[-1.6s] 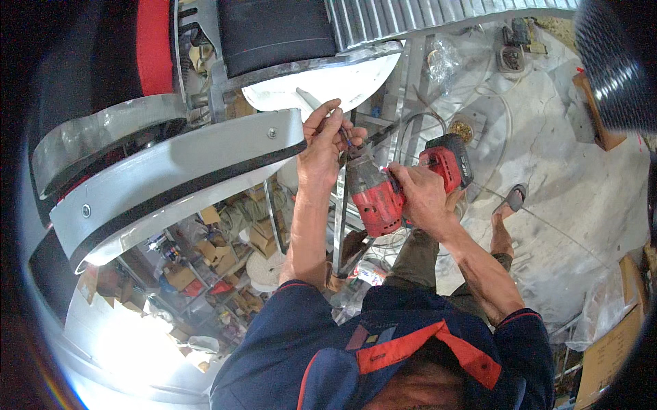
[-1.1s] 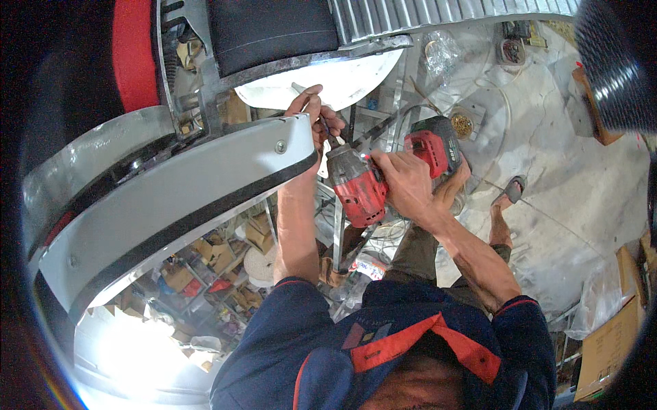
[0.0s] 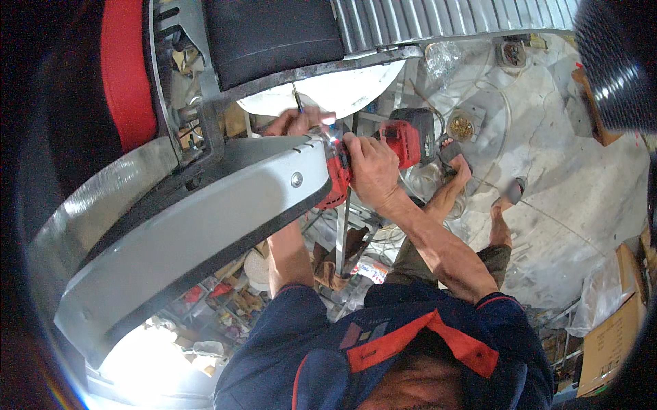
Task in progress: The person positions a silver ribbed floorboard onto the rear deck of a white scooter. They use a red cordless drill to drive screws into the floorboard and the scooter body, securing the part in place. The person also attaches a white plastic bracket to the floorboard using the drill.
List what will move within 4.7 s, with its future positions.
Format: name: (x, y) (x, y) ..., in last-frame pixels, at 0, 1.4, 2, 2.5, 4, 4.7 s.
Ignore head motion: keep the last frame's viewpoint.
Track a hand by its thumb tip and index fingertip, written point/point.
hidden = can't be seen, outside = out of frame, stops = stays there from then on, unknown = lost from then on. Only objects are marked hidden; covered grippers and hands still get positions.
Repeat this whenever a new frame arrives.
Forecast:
red cordless drill: (364, 160) (381, 171) (491, 241) (513, 258) (478, 228) (478, 228)
white L-shaped plastic bracket: (312, 109) (312, 109) (312, 109) (312, 109) (312, 109) (321, 193)
black and red seat with silver ribbed floorboard: (441, 20) (441, 20) (441, 20) outside (469, 34) (475, 74)
left hand: (306, 114)/(316, 100) (361, 191)/(336, 158) (477, 240)/(438, 234) (509, 249)/(488, 256) (441, 234)/(435, 244) (352, 169)/(345, 175)
right hand: (352, 156)/(349, 140) (377, 185)/(369, 154) (605, 183)/(603, 170) unknown

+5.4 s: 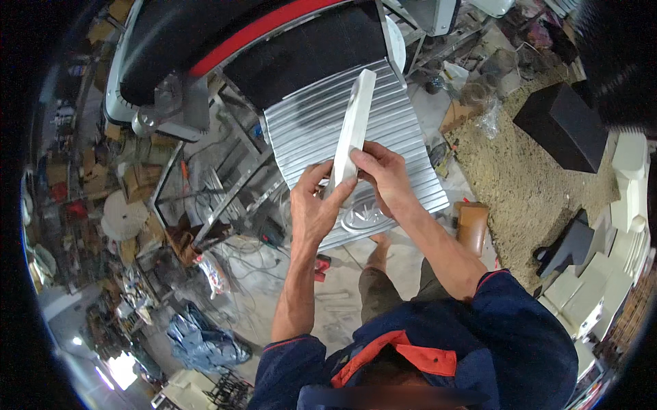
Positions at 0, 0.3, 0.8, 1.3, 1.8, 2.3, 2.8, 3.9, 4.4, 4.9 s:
white L-shaped plastic bracket: (347, 143) (319, 145) (277, 194) (360, 148) (356, 144) (356, 144) (356, 144) (356, 144) (392, 119) (397, 44)
white L-shaped plastic bracket: (358, 141) (397, 141) (396, 139) (400, 89) (303, 178) (248, 175) (245, 118) (248, 113) (255, 110) (255, 110)
black and red seat with silver ribbed floorboard: (354, 154) (354, 154) (354, 154) (354, 154) (354, 154) (337, 154) (345, 153) (344, 157) (348, 152) (346, 149)
left hand: (350, 183)/(338, 164) (338, 171)/(327, 165) (259, 178)/(274, 175) (367, 161)/(341, 146) (299, 173)/(298, 162) (275, 183)/(260, 174) (259, 122)/(251, 114) (256, 116)/(257, 118) (340, 198)/(320, 177) (328, 211)/(317, 205)
right hand: (353, 155)/(349, 146) (393, 120)/(382, 125) (397, 116)/(381, 123) (405, 119)/(399, 101) (381, 189)/(371, 155) (386, 187)/(396, 152) (415, 188)/(427, 153) (405, 166)/(421, 142) (390, 122)/(404, 102) (402, 54)/(403, 44)

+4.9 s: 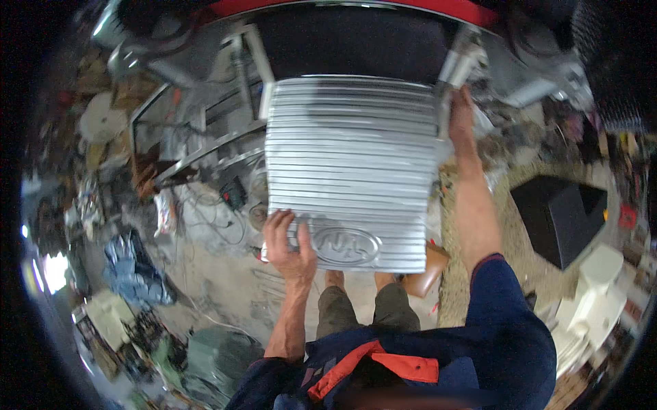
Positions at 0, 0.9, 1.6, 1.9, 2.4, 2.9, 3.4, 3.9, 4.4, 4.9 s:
white L-shaped plastic bracket: (454, 80) (448, 84) (424, 99) (424, 99) (424, 99) (424, 99) hidden hidden hidden hidden
black and red seat with silver ribbed floorboard: (349, 169) (354, 163) (342, 171) (342, 167) (312, 169) (307, 161) (283, 173) hidden hidden hidden
left hand: (301, 226)/(292, 215) (301, 227)/(301, 221) (312, 227)/(305, 222) (293, 224)/(291, 216) (230, 196)/(225, 191) (230, 191)/(221, 181) (225, 199)/(218, 175) (224, 214)/(213, 197) (232, 226)/(219, 214) (245, 216)/(235, 206)
right hand: (450, 89)/(455, 79) (460, 68)/(446, 78) (463, 57)/(449, 58) (454, 53)/(443, 51) (430, 66)/(420, 67) (423, 115)/(420, 115) (400, 185)/(402, 182) (360, 158)/(357, 154) (358, 154)/(357, 151) (369, 156)/(370, 157)

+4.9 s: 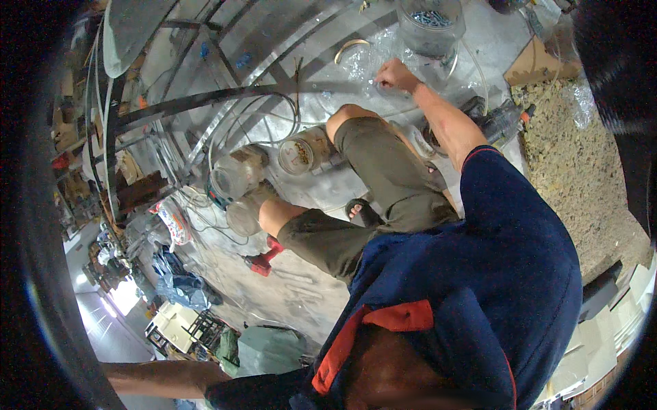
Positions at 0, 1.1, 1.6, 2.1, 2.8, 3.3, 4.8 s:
handful of small screws: hidden hidden (387, 72) (369, 84) (367, 84) (365, 74) (359, 86)
left hand: (96, 299)/(90, 280) (118, 257)/(116, 240) (293, 116)/(295, 111) (377, 85)/(373, 80) (371, 83)/(368, 80) (369, 77)/(366, 75) (368, 83)/(368, 82)
right hand: (376, 80)/(379, 80) (373, 84)/(373, 75) (381, 66)/(383, 69) (386, 73)/(387, 70) (383, 63)/(388, 68) (384, 66)/(385, 61) (389, 62)/(389, 58)

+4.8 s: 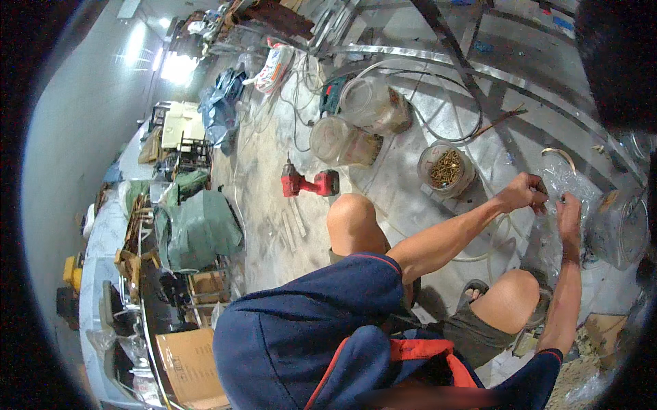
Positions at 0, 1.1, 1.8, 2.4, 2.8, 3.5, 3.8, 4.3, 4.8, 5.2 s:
handful of small screws: (536, 191) (520, 149) (500, 158) hidden hidden hidden hidden hidden hidden hidden
left hand: (544, 199)/(543, 198) (527, 130)/(531, 135) (500, 151)/(514, 148) (130, 129)/(149, 103) unknown
right hand: (561, 201)/(565, 198) (573, 192)/(571, 185) (504, 173)/(514, 163) (530, 252)/(529, 252) unknown

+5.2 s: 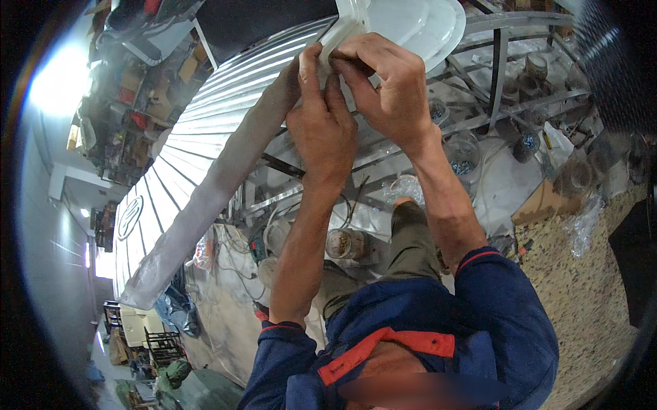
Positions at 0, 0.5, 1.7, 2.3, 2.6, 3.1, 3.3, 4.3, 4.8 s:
handful of small screws: hidden hidden hidden (352, 158) (358, 170) (357, 166) (337, 170) (345, 219) (345, 220)
small silver screw: hidden hidden hidden hidden hidden (359, 122) (365, 77) (359, 21) (358, 18)
left hand: (333, 74)/(317, 42) (331, 77)/(316, 46) (332, 81)/(319, 48) (335, 132)/(342, 118) (336, 150)/(371, 149) (352, 150)/(363, 153) (335, 154)/(348, 157) (345, 205)/(354, 208) (345, 205)/(354, 209)
right hand: (342, 60)/(340, 52) (347, 66)/(347, 56) (341, 60)/(347, 59) (363, 144)/(360, 133) (366, 181)/(365, 175) (365, 129)/(371, 128) (376, 81)/(379, 85) (363, 29)/(364, 20) (364, 25)/(362, 17)

